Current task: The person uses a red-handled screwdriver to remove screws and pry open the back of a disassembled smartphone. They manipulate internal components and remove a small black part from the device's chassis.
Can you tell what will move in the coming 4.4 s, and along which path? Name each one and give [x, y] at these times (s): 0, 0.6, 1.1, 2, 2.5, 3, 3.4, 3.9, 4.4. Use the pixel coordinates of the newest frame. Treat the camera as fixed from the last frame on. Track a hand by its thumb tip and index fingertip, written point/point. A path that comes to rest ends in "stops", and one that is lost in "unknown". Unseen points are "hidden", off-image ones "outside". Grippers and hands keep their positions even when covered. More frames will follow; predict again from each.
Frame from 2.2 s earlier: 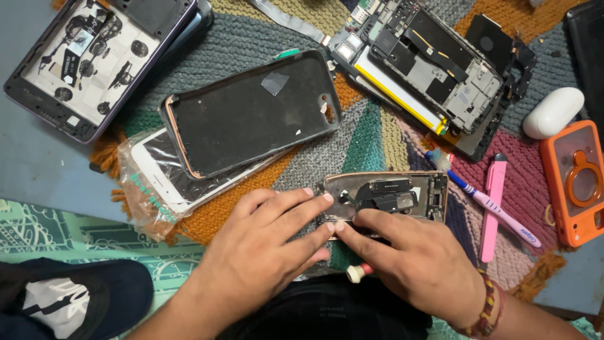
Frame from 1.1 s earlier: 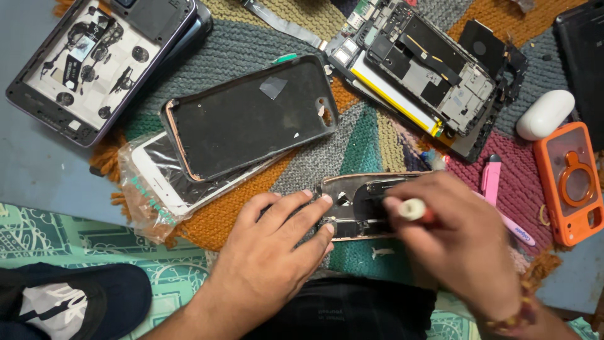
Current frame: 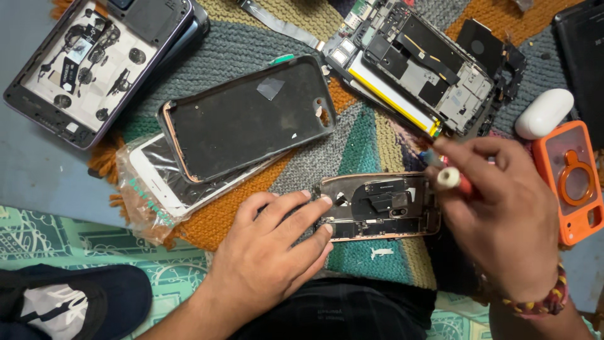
red-handled screwdriver: [461, 184] [405, 199] [493, 198] [420, 266] [400, 270] [380, 269] [380, 268] [388, 268] [386, 268]
small black rectangular phone part: [385, 187] [380, 189] [434, 181] [382, 250] hidden hidden hidden hidden hidden
right hand: [437, 181]/[439, 148] [400, 207]/[391, 179] [445, 204]/[449, 189] [413, 272]/[394, 251] [393, 274]/[369, 234] [377, 272]/[355, 230] [379, 274]/[350, 229] [374, 267]/[355, 230] [382, 272]/[349, 226]

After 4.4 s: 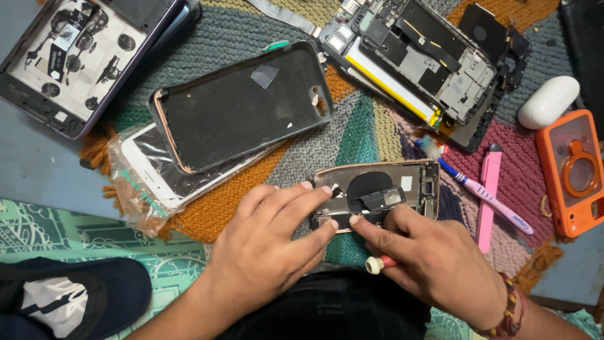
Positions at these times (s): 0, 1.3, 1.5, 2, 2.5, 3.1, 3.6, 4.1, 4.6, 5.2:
red-handled screwdriver: [386, 262] [383, 261] [384, 259] [409, 228] [342, 151] [394, 172] [429, 184] [469, 185] [502, 185] [497, 192]
left hand: [322, 246]/[330, 223] [318, 248]/[332, 221] [329, 244]/[329, 220] [332, 250]/[330, 224] [329, 248]/[329, 224] [328, 245]/[329, 224] [326, 247]/[329, 225] [326, 245]/[330, 222] [327, 245]/[330, 223] [341, 259]/[332, 221]
right hand: [382, 266]/[348, 220] [378, 265]/[349, 221] [380, 267]/[351, 222] [388, 238]/[372, 208] [338, 150]/[326, 131] [383, 187]/[389, 168] [421, 195]/[410, 173] [452, 192]/[441, 171] [500, 182]/[498, 169] [488, 187]/[494, 183]

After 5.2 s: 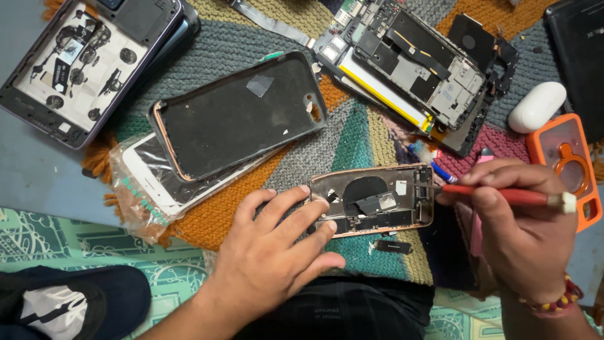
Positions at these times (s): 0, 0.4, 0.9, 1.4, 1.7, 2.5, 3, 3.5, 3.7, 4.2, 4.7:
red-handled screwdriver: [491, 195] [436, 229] [417, 244] [419, 245] [423, 243] [418, 249] [415, 254] [414, 254] [414, 253] [433, 244] [423, 243]
left hand: [340, 264]/[330, 226] [351, 262]/[329, 225] [341, 251]/[331, 224] [335, 245]/[334, 223] [337, 249]/[334, 224] [337, 252]/[336, 226] [335, 249]/[336, 225] [334, 249]/[335, 225] [336, 250]/[335, 225] [337, 249]/[332, 224] [335, 245]/[332, 224]
right hand: [481, 190]/[488, 186] [433, 229]/[431, 220] [407, 249]/[415, 236] [409, 249]/[415, 238] [413, 245]/[420, 234] [405, 254]/[414, 245] [402, 259]/[408, 251] [400, 259]/[406, 251] [399, 258]/[407, 251] [414, 245]/[427, 237] [401, 243]/[416, 236]

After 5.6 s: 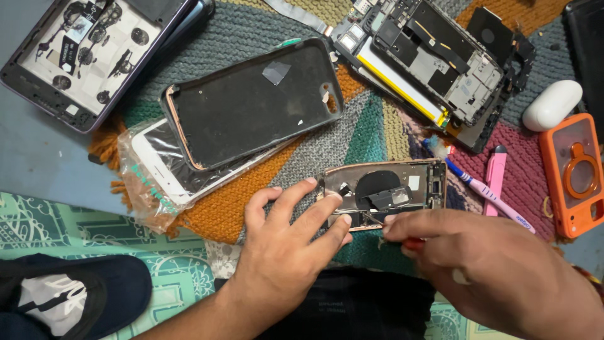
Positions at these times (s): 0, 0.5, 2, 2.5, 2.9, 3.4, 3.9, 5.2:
red-handled screwdriver: [412, 243] [388, 228] [382, 218] [378, 216] [377, 220] [381, 220] [379, 220] [433, 218]
right hand: [416, 271]/[421, 266] [418, 274]/[408, 254] [396, 258]/[407, 224] [409, 256]/[399, 220] [408, 263]/[385, 230] [406, 266]/[402, 231] [400, 260]/[402, 225] [442, 241]/[446, 237]

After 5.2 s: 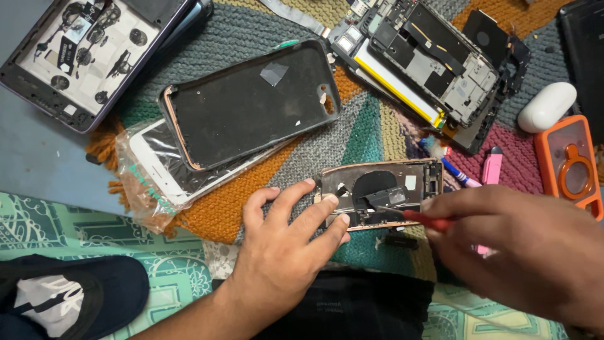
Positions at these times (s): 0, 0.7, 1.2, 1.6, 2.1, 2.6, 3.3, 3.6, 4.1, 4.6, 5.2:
red-handled screwdriver: [430, 222] [460, 204] [427, 243] [454, 224] [425, 240] [491, 191] [450, 227] [428, 231] [428, 234] [427, 236] [437, 229]
left hand: [343, 241]/[345, 218] [356, 251]/[343, 223] [352, 246]/[344, 221] [347, 242]/[344, 223] [345, 244]/[346, 223] [355, 250]/[345, 222] [360, 251]/[345, 221] [357, 250]/[347, 219] [348, 242]/[348, 221] stops
right hand: [439, 245]/[444, 241] [455, 213]/[489, 194] [418, 253]/[446, 238] [452, 237]/[486, 224] [420, 252]/[447, 237] [484, 198]/[525, 190] [451, 227]/[480, 213] [424, 232]/[451, 223] [422, 237]/[455, 225] [420, 238]/[453, 228] [429, 238]/[463, 225]

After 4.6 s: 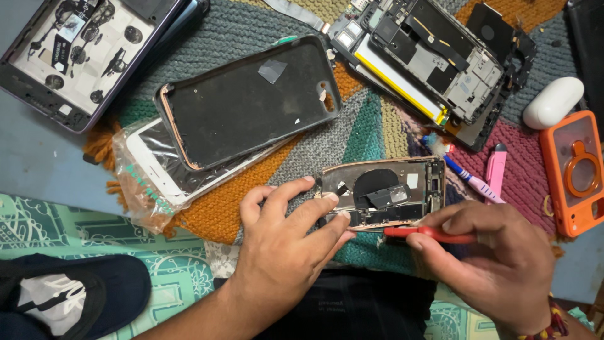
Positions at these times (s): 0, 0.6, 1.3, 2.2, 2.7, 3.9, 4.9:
red-handled screwdriver: [428, 234] [438, 227] [425, 227] [422, 245] [423, 244] [424, 234] [427, 234]
right hand: [420, 236]/[455, 225] [430, 236]/[465, 223] [409, 237]/[435, 230] [413, 260]/[438, 242] [414, 261]/[440, 242] [411, 250]/[430, 231] [419, 254]/[429, 244]

